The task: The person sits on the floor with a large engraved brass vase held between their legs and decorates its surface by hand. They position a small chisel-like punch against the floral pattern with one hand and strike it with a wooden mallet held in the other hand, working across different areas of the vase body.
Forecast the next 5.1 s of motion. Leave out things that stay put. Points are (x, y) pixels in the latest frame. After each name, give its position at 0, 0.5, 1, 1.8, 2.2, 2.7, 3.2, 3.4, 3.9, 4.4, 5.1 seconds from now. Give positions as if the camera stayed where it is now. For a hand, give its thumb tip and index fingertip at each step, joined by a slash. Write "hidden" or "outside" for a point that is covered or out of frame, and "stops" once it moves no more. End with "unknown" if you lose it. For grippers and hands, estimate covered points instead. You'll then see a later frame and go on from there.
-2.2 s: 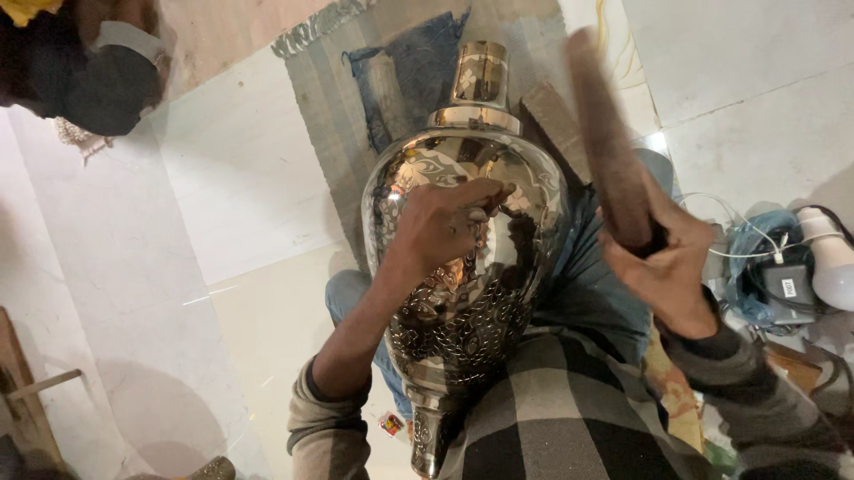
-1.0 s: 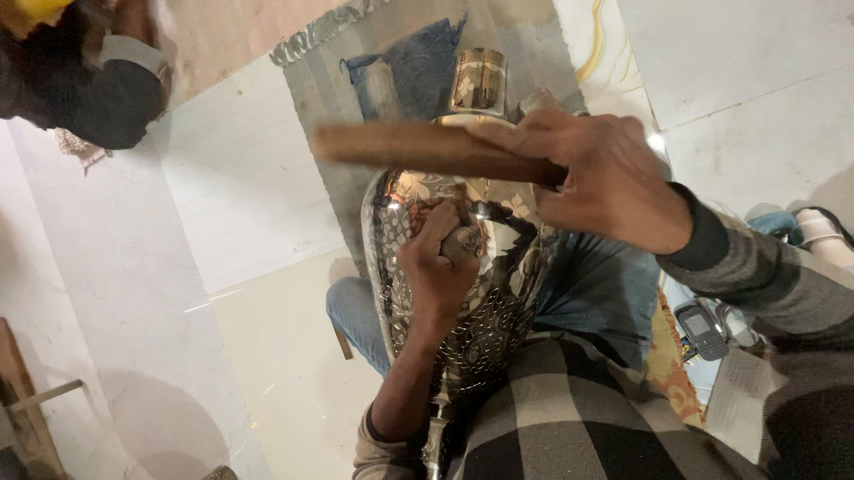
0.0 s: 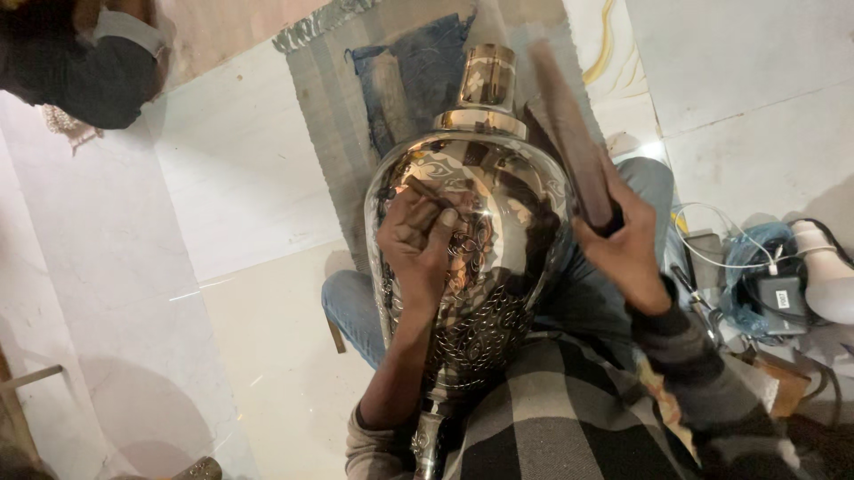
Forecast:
wooden mallet stick: (574, 140) (613, 249) (596, 243) (657, 208) (624, 169) (521, 165) (494, 115) (490, 116) (460, 126) (486, 140) (489, 167)
small metal chisel punch: (430, 195) (518, 192) (534, 200) (520, 198) (499, 197) (478, 200) (472, 200) (471, 202) (468, 203) stops
left hand: (454, 214)/(454, 202) (499, 203)/(538, 172) (511, 203)/(552, 191) (487, 209)/(531, 182) (470, 218)/(506, 183) (457, 212)/(478, 182) (450, 219)/(470, 190) (449, 221)/(465, 190) (448, 231)/(461, 200) (452, 216)/(463, 204) (455, 212)/(466, 203)
right hand: (576, 215)/(598, 142) (594, 309)/(615, 265) (591, 305)/(619, 256) (624, 289)/(652, 229) (622, 260)/(629, 193) (605, 217)/(574, 143) (574, 194)/(533, 119) (569, 190)/(525, 106) (563, 186)/(495, 141) (554, 203)/(527, 128) (590, 166)/(519, 127)

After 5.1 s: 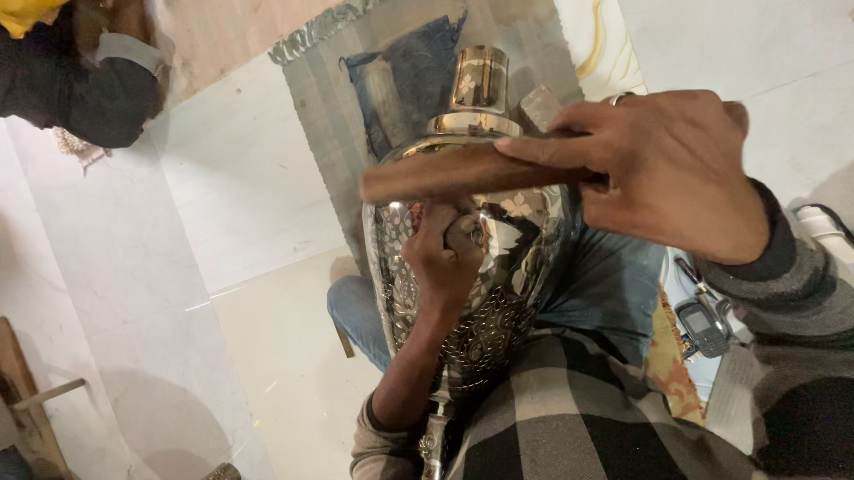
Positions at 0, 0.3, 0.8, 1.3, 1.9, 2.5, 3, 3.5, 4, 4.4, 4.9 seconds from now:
wooden mallet stick: (483, 169) (466, 139) (578, 155) (584, 257) (629, 245) (637, 233) (642, 222) (640, 218) (654, 209) (624, 207) (593, 215)
small metal chisel punch: (462, 209) (464, 200) (499, 190) (518, 216) (475, 166) hidden hidden hidden hidden (348, 198) hidden
left hand: (453, 214)/(464, 205) (455, 212)/(466, 199) (477, 216)/(509, 180) (503, 220)/(549, 215) (468, 177)/(475, 159) (355, 420)/(359, 413) (365, 443)/(373, 431) (363, 440)/(373, 424) outside/(341, 472) (350, 177)/(362, 187) (385, 118)/(418, 116)
right hand: (585, 162)/(510, 127) (577, 173)/(517, 112) (613, 237)/(607, 168) (599, 289)/(642, 265) (609, 287)/(644, 237) (626, 275)/(637, 231) (633, 269)/(645, 230) (630, 263)/(640, 226) (639, 256)/(640, 243) (573, 272)/(606, 251) (554, 274)/(581, 260)

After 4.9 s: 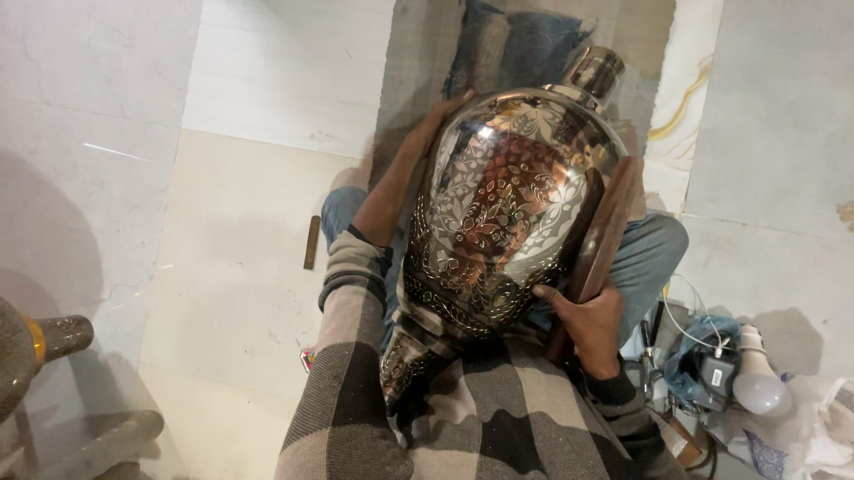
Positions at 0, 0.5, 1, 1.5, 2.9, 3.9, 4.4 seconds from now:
wooden mallet stick: (596, 253) (621, 258) (590, 272) (628, 293) (537, 171) (580, 204) (592, 295)
small metal chisel punch: hidden hidden hidden (427, 184) (502, 200) (536, 206) (549, 240)
left hand: (490, 66)/(504, 88) (493, 76)/(506, 98) (496, 91)/(505, 72) (425, 188)/(442, 176) (494, 216)/(502, 191) (507, 223)/(550, 200) (520, 228)/(565, 240)
right hand: (539, 287)/(562, 287) (543, 290)/(567, 267) (528, 286)/(536, 270) (581, 311)/(597, 298) (598, 246)/(599, 180) (626, 269)/(649, 214) (560, 344)/(605, 316)

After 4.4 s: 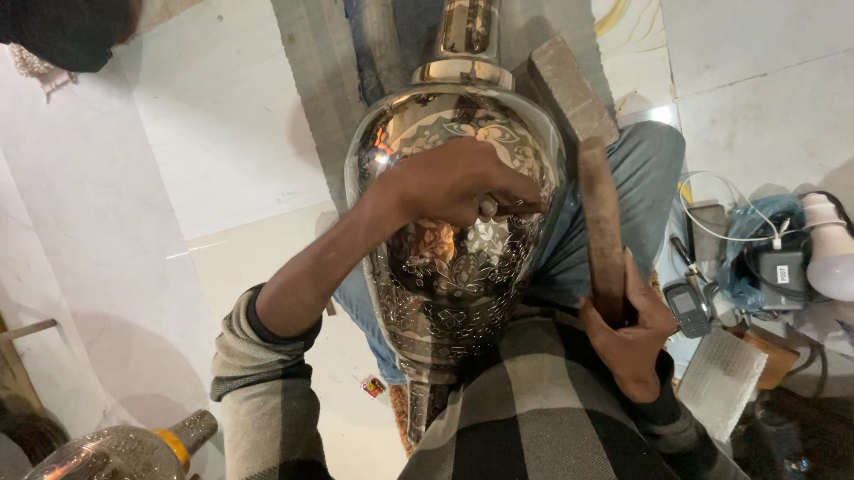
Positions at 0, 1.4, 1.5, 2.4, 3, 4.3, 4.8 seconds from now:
wooden mallet stick: (604, 233) (435, 139) (428, 126) (446, 111) (572, 125) (633, 225) (577, 226)
small metal chisel punch: (522, 208) (444, 201) (445, 201) (466, 187) (489, 193) (509, 215) (506, 193)
left hand: (489, 207)/(537, 203) (440, 217)/(448, 200) (440, 216)/(451, 201) (444, 219)/(463, 193) (462, 231)/(487, 185) (473, 218)/(528, 208) (474, 199)/(525, 183)
right hand: (589, 296)/(625, 252) (547, 179)/(482, 118) (549, 180)/(494, 124) (571, 189)/(511, 118) (612, 227)/(589, 142) (598, 282)/(632, 234) (578, 295)/(602, 238)

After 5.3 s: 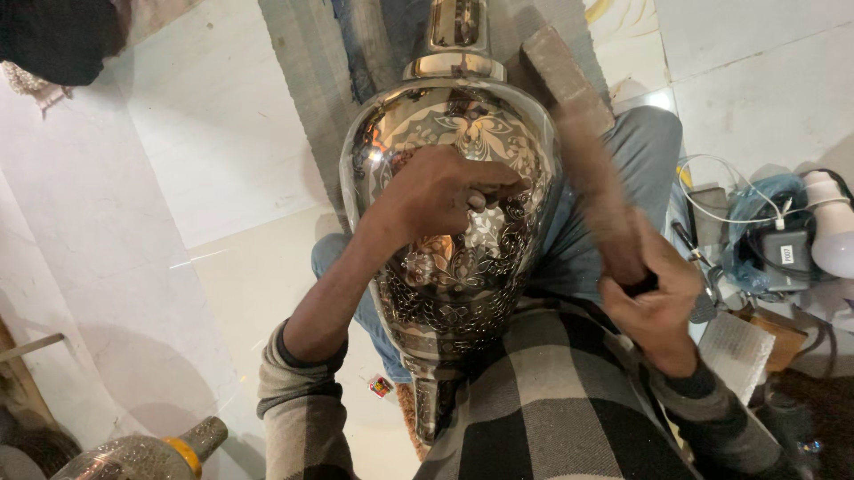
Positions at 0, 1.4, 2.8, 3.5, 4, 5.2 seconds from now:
wooden mallet stick: (600, 193) (459, 163) (634, 218) (454, 122) (429, 102) (552, 175)
small metal chisel punch: (503, 191) (449, 205) (447, 162) (450, 173) (441, 172) (493, 177)
left hand: (477, 202)/(515, 189) (440, 217)/(447, 204) (460, 180)/(463, 158) (444, 189)/(453, 178) (437, 198)/(444, 162) (461, 195)/(504, 166)
right hand: (613, 261)/(641, 208) (571, 172)/(490, 116) (615, 264)/(633, 225) (586, 142)/(500, 90) (556, 152)/(484, 84) (604, 237)/(624, 167)

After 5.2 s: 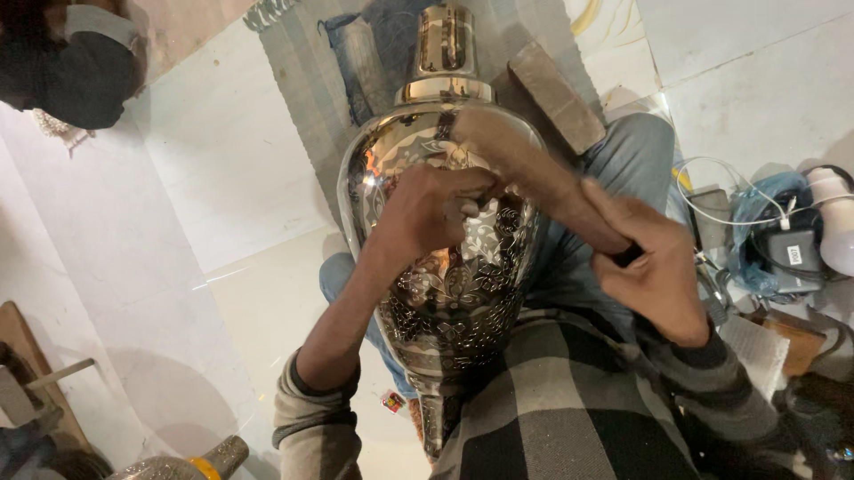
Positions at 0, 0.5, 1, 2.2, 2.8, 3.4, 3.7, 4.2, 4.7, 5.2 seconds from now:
wooden mallet stick: (547, 187) (560, 193) (575, 212) (674, 195) (570, 81) (437, 161) (404, 137) (525, 116) (415, 145) (416, 154)
small metal chisel punch: (488, 192) (484, 180) (501, 185) (519, 183) (481, 164) (456, 191) (454, 185) (431, 191) (433, 192) (449, 188)
left hand: (458, 211)/(498, 181) (464, 205)/(491, 176) (476, 192)/(521, 175) (488, 190)/(536, 171) (463, 195)/(482, 146) (452, 202)/(453, 189) (451, 209)/(451, 182) (446, 200)/(446, 192) (439, 201)/(434, 182) (450, 196)/(449, 182)
right hand: (603, 246)/(617, 176) (601, 268)/(602, 202) (580, 280)/(599, 225) (607, 260)/(649, 213) (596, 185)/(587, 97) (544, 151)/(446, 124) (539, 154)/(444, 117) (545, 198)/(550, 121) (535, 175)/(453, 123) (527, 161)/(428, 103)

